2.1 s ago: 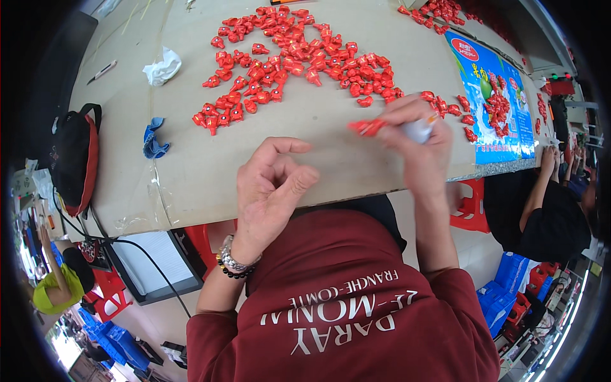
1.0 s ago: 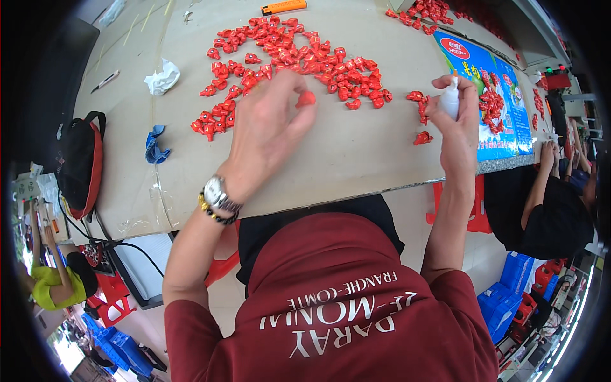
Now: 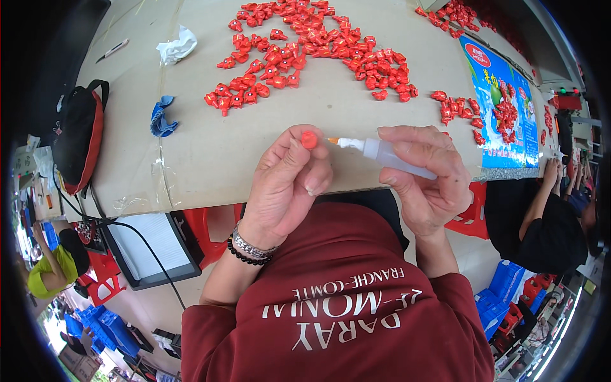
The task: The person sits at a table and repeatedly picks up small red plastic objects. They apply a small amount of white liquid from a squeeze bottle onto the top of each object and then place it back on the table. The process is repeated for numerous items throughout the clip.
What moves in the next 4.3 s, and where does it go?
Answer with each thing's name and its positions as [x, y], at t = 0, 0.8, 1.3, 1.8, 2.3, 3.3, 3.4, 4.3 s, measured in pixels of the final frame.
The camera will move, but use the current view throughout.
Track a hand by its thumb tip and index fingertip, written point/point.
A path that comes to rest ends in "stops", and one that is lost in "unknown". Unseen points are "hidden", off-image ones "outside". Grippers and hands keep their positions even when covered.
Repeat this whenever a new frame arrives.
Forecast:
white glue squeeze bottle: [390, 155] [379, 158] [383, 160] [383, 161] [379, 159] [380, 166] [382, 165] [443, 102]
left hand: [297, 137]/[316, 135] [301, 141]/[321, 139] [302, 143]/[317, 137] [305, 145]/[317, 134] [306, 143]/[310, 130] [306, 146]/[304, 130] [306, 145]/[304, 129] [291, 139]/[302, 133]
right hand: [378, 169]/[401, 148] [367, 168]/[386, 153] [370, 171]/[390, 157] [371, 169]/[390, 157] [369, 169]/[386, 156] [369, 176]/[388, 162] [370, 176]/[390, 160] [424, 110]/[438, 83]

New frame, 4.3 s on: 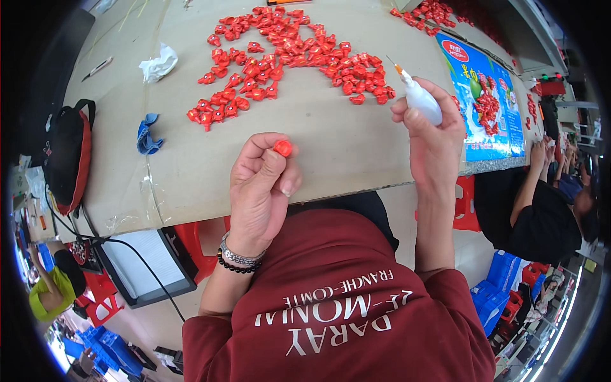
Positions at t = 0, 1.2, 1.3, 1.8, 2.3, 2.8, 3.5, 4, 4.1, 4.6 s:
white glue squeeze bottle: [421, 101] [367, 116] [368, 116] [372, 117] [366, 120] [371, 148] [360, 162] [335, 158] [332, 159] [322, 158]
red plastic toy head piece: [283, 148] [287, 155] [287, 155] [285, 157] [296, 156] [311, 155] [310, 159] [299, 158] [297, 158] [292, 159]
red plastic toy body piece: hidden [349, 115] [349, 115] [347, 120] [344, 116] [324, 151] [319, 159] [305, 155] [303, 154] [298, 155]
left hand: [273, 150]/[284, 143] [278, 157]/[291, 148] [277, 157]/[290, 149] [276, 161]/[289, 152] [284, 158]/[297, 150] [302, 160]/[307, 153] [303, 165]/[306, 160] [294, 160]/[294, 158] [292, 159]/[292, 158] [288, 161]/[286, 163]
right hand: [402, 111]/[415, 83] [360, 119]/[362, 106] [361, 120]/[362, 107] [356, 127]/[361, 110] [349, 119]/[353, 111] [327, 154]/[338, 147] [317, 168]/[330, 160] [307, 166]/[322, 159] [305, 166]/[322, 159] [299, 167]/[314, 157]

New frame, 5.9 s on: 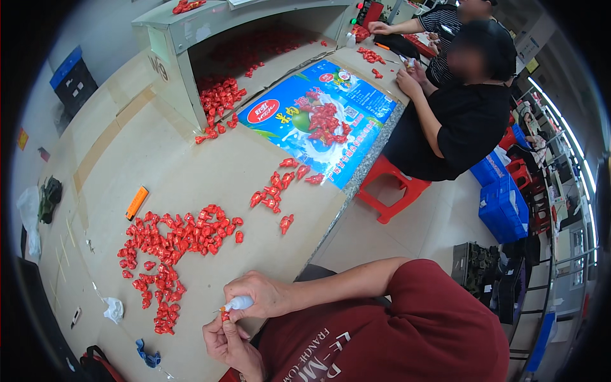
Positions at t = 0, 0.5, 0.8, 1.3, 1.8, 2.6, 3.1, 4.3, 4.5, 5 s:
white glue squeeze bottle: [240, 303] [242, 302] [242, 303] [243, 300] [251, 291] [251, 292] [257, 291] [282, 246] [314, 181] [317, 168]
red plastic toy head piece: [225, 318] [226, 316] [226, 318] [226, 315] [231, 309] [236, 315] [242, 317] [254, 276] [288, 199] [293, 189]
red plastic toy body piece: [225, 313] [227, 312] [226, 313] [227, 311] [234, 305] [238, 310] [245, 312] [260, 268] [294, 192] [296, 180]
left hand: [224, 320]/[226, 319] [225, 320]/[226, 318] [225, 320]/[226, 317] [227, 317]/[225, 314] [232, 313]/[231, 311] [224, 321]/[233, 313] [241, 323]/[241, 317] [254, 310]/[236, 298] [221, 313]/[212, 309] [182, 299]/[177, 291]
right hand: [231, 322]/[236, 305] [231, 320]/[238, 304] [231, 321]/[237, 305] [234, 317]/[237, 304] [237, 313]/[238, 300] [239, 311]/[232, 303] [245, 313]/[242, 304] [263, 264]/[260, 256] [295, 192]/[294, 188] [301, 175]/[299, 170]

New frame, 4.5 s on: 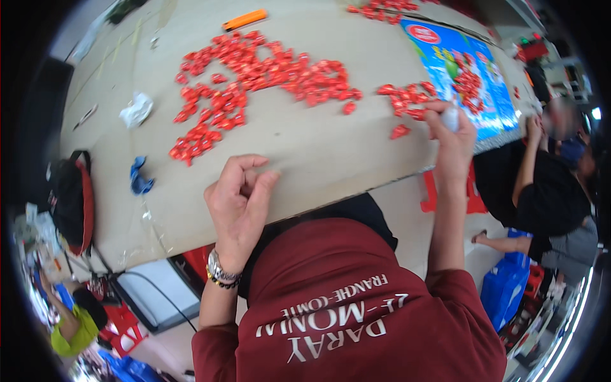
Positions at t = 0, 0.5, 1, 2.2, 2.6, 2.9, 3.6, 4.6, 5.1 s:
white glue squeeze bottle: [451, 118] [451, 112] [445, 124] [321, 176] [317, 177] [319, 176] [324, 178] [327, 185] [326, 186]
left hand: [266, 173]/[259, 163] [231, 132]/[234, 120] [246, 123]/[248, 121] [257, 182]/[265, 172] [258, 183]/[266, 171] [260, 182]/[269, 173] [263, 185]/[261, 173] [266, 187]/[258, 171] [267, 189]/[258, 173]
right hand: [426, 113]/[428, 109] [432, 106]/[433, 100] [419, 118]/[423, 109] [328, 179]/[322, 168] [328, 180]/[316, 170] [331, 179]/[317, 168] [326, 184]/[328, 171] [327, 191]/[331, 179] [326, 192]/[328, 179]

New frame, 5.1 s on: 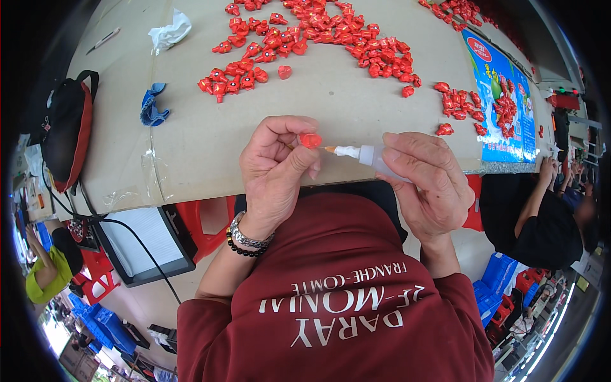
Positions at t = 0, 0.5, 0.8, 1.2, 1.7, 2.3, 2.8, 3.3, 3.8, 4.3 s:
white glue squeeze bottle: [384, 160] [387, 156] [391, 155] [388, 153] [459, 114] [420, 102] [415, 121] [422, 117] [408, 118] [401, 132]
red plastic toy head piece: [310, 140] [312, 140] [311, 138] [312, 138] [305, 136] [314, 153] [321, 148] [319, 148] [322, 148] [338, 152]
red plastic toy body piece: [408, 92] [408, 92] [408, 92] [408, 92] [408, 92] [405, 89] [399, 107] [397, 106] [394, 104] [352, 146]
left hand: [314, 147]/[305, 127] [315, 147]/[307, 127] [316, 145]/[308, 127] [317, 143]/[312, 129] [305, 140]/[303, 129] [310, 158]/[309, 146] [321, 154]/[317, 142] [316, 154]/[315, 143] [319, 155]/[318, 143] [332, 157]/[332, 146]
right hand: [378, 167]/[394, 153] [383, 163]/[398, 151] [387, 161]/[402, 149] [384, 160]/[399, 148] [440, 123]/[456, 96] [415, 99]/[411, 86] [411, 114]/[404, 102] [407, 113]/[406, 104] [409, 109]/[402, 103] [357, 140]/[365, 137]

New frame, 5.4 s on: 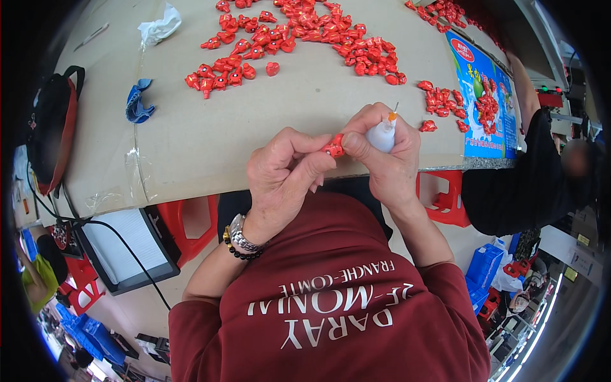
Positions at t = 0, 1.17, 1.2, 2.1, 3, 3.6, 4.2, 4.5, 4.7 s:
white glue squeeze bottle: [381, 136] [376, 154] [376, 155] [377, 139] [372, 151] [372, 133] [370, 142] [375, 141] [415, 121]
red plastic toy head piece: [331, 150] [333, 154] [332, 154] [321, 139] [324, 142] [323, 134] [319, 139] [323, 136] [368, 119]
red plastic toy body piece: [339, 142] [338, 148] [338, 148] [330, 137] [330, 143] [332, 134] [328, 140] [333, 137] [380, 115]
left hand: [328, 155]/[326, 144] [331, 163]/[330, 147] [331, 163]/[330, 148] [301, 127]/[317, 135] [316, 142]/[321, 143] [312, 133]/[312, 134] [319, 144]/[315, 139] [326, 147]/[319, 135] [321, 152]/[308, 127]
right hand: [341, 137]/[349, 136] [338, 149]/[344, 144] [338, 149]/[344, 144] [335, 140]/[342, 127] [343, 145]/[340, 137] [335, 137]/[337, 128] [332, 146]/[333, 131] [340, 141]/[342, 129] [386, 119]/[387, 112]

